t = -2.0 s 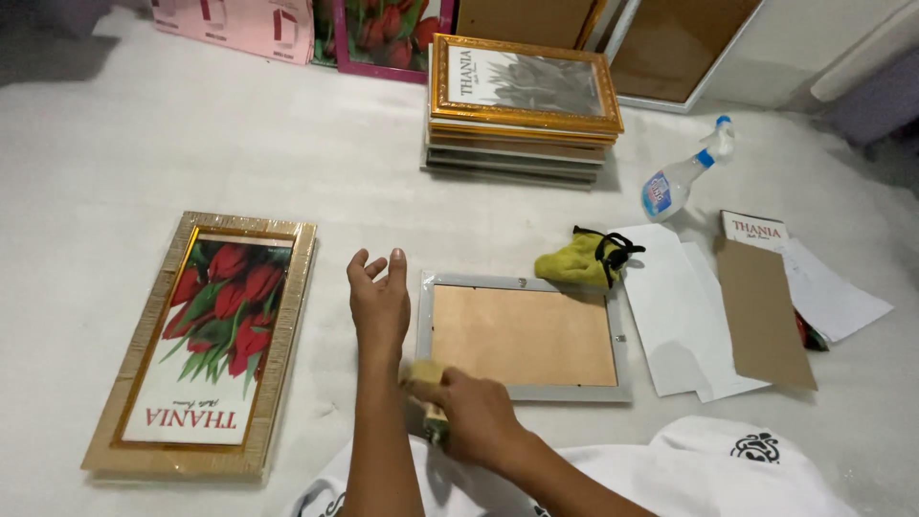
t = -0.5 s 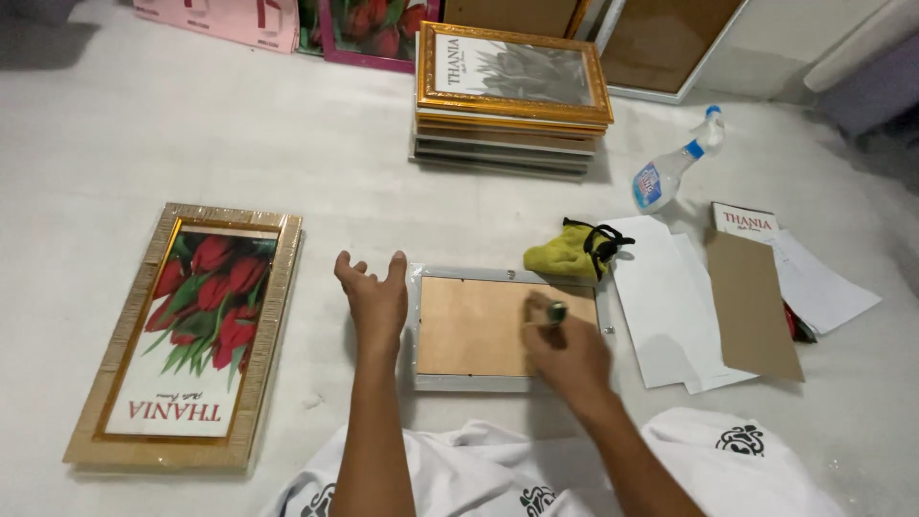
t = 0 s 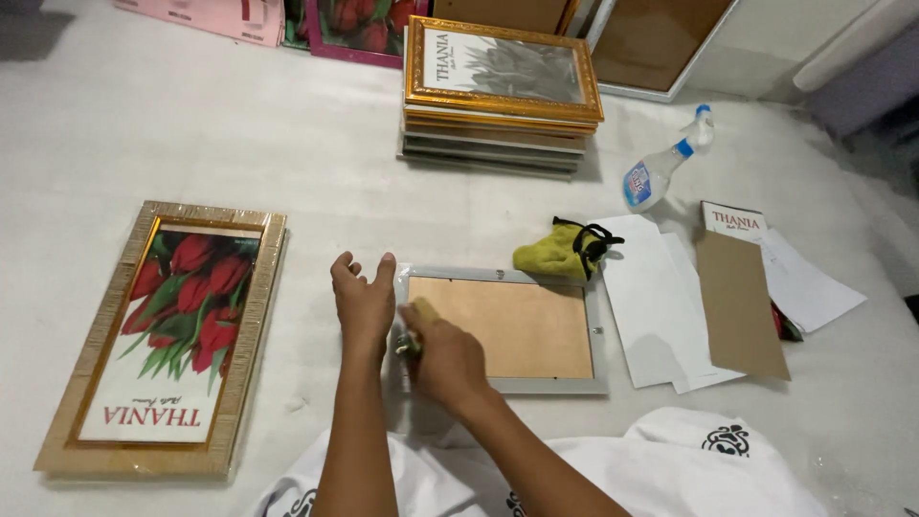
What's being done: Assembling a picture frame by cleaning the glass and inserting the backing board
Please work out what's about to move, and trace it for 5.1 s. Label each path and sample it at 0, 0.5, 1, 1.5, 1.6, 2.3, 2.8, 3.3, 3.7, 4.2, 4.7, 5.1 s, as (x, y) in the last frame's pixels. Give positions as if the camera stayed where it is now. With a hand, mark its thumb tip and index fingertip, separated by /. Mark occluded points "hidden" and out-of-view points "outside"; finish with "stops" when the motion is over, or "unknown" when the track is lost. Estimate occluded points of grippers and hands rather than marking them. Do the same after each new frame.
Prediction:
wooden-handled paintbrush: (416, 327) (657, 359) (649, 373) stops
silver frame with tan backing board: (500, 330) (493, 330) (506, 329) (504, 322) (503, 317) (490, 312) (485, 320) (224, 302) (114, 356) (127, 351) (147, 336) (165, 331)
left hand: (391, 259)/(348, 259) (406, 266)/(374, 265) (413, 318)/(383, 312) (420, 293)/(399, 301) (431, 287)/(415, 297) (428, 300)/(407, 289) (436, 346)/(418, 316) (165, 416)/(114, 397) (87, 477)/(48, 468) (82, 475)/(65, 459) (91, 464)/(53, 443) (103, 470)/(130, 467)
right hand: (407, 347)/(399, 312) (620, 329)/(638, 315) (633, 345)/(657, 333) (590, 341)/(604, 338) (586, 338)/(598, 342) (569, 337)/(588, 337) (535, 372)/(548, 338) outside/(342, 447) outside/(171, 466) outside/(177, 446) outside/(199, 443) outside/(213, 438)

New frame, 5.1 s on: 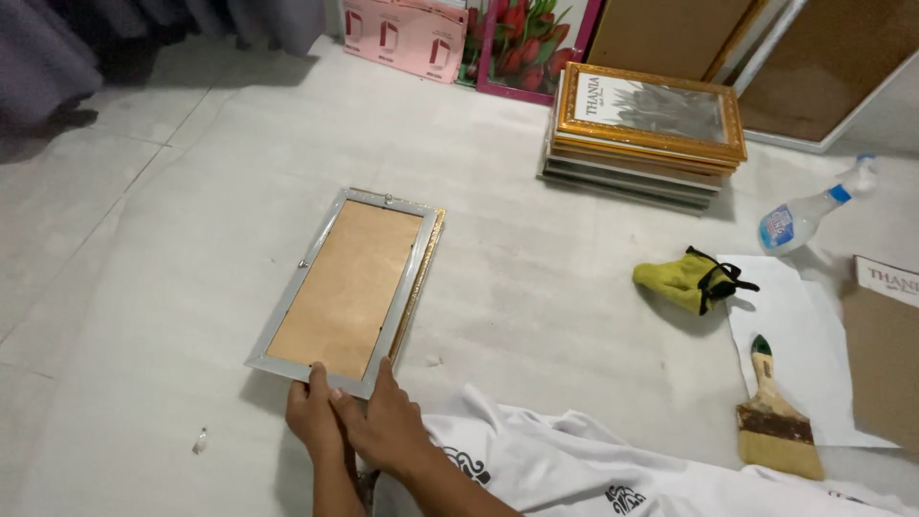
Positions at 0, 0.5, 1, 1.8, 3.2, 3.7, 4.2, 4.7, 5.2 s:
gold frame with grey tulip print: (649, 111) (649, 111) (649, 111) (649, 111) (656, 114) (655, 114) (670, 126) (625, 227) (614, 229)
left hand: (314, 369)/(324, 376) (357, 380)/(367, 398) (628, 402)/(614, 371) (592, 251)/(575, 239) (584, 246)/(564, 246) (589, 245)/(568, 244) (577, 238)/(550, 238) (540, 236)/(514, 247) (546, 238)/(517, 248)
right hand: (339, 394)/(390, 362) (384, 382)/(407, 358) (617, 397)/(618, 362) (637, 196)/(647, 180) (632, 146)/(636, 130) (660, 127)/(642, 140) (663, 141)/(658, 140) (611, 262)/(607, 259) (600, 257)/(594, 254)

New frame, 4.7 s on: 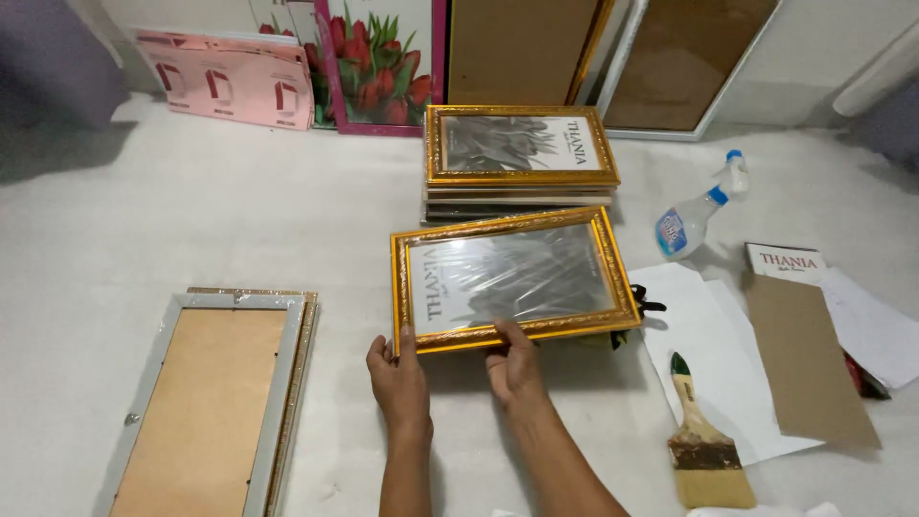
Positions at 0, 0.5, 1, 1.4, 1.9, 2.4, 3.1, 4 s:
gold frame with grey tulip print: (510, 277) (499, 278) (497, 280) (498, 280) (508, 283) (581, 363) (544, 436) (545, 429)
left hand: (403, 332)/(384, 338) (410, 334)/(388, 338) (425, 337)/(388, 332) (422, 339)/(391, 327) (422, 327)/(395, 330) (429, 332)/(429, 352) (457, 372)/(425, 429) (450, 372)/(425, 407)
right hand: (500, 325)/(497, 321) (491, 315)/(485, 310) (567, 315)/(564, 319) (584, 300)/(593, 316) (597, 289)/(611, 282) (699, 401)/(709, 363) (632, 443)/(652, 450) (632, 419)/(656, 405)

